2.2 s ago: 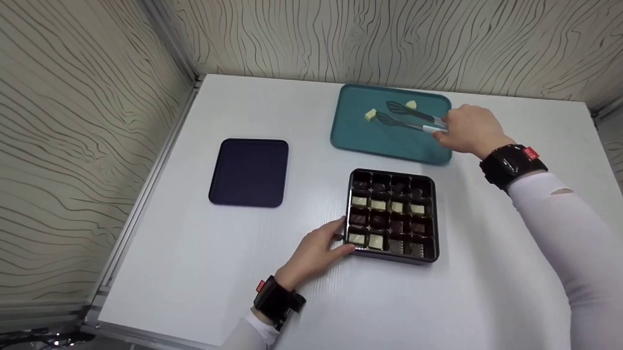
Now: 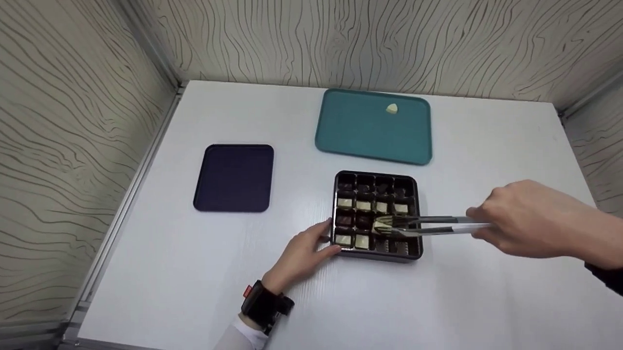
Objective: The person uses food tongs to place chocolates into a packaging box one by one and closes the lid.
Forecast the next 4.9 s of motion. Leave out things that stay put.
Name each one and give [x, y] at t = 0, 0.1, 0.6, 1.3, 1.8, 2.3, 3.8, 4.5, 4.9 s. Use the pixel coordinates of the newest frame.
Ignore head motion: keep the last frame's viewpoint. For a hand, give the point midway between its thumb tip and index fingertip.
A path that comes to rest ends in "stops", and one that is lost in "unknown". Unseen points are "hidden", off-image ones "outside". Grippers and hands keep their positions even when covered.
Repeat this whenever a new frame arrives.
metal food tongs: [443, 226] [446, 233] [438, 236] [432, 234] [446, 165] [429, 115] [451, 162] [472, 247] [470, 245]
square white chocolate: [382, 226] [385, 232] [385, 236] [384, 239] stops
triangular white chocolate: [391, 108] [391, 108] [391, 108] [391, 108] [391, 108] [391, 108] [392, 155] [406, 241] [406, 242]
right hand: [489, 242] [491, 250] [486, 252] [476, 245] [485, 186] [459, 138] [483, 180] [525, 269] [517, 265]

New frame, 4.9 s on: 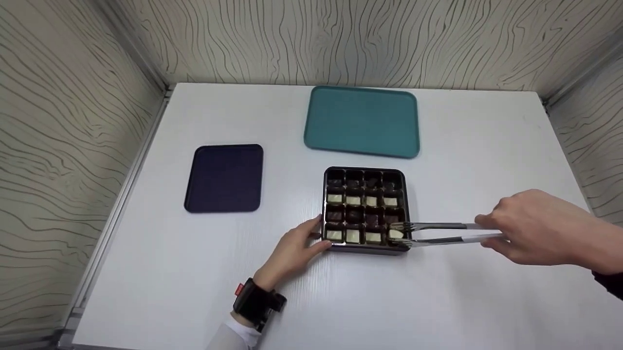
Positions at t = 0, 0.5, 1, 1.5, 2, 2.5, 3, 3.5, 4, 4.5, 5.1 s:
metal food tongs: [456, 233] [459, 226] [452, 154] [433, 140] [439, 136] [453, 136] stops
navy square box lid: [224, 178] [224, 178] [224, 178] [224, 178] [224, 178] [224, 178] [224, 178] [224, 178] [226, 178] [225, 178] [288, 162]
left hand: [333, 236] [333, 236] [334, 236] [333, 236] [333, 236] [333, 236] [332, 236] [262, 188] [199, 187] [195, 198] [249, 175]
right hand: [502, 251] [507, 242] [488, 177] [459, 164] [462, 161] [467, 165] [462, 167] [462, 163] [449, 180] [447, 190] [422, 191]

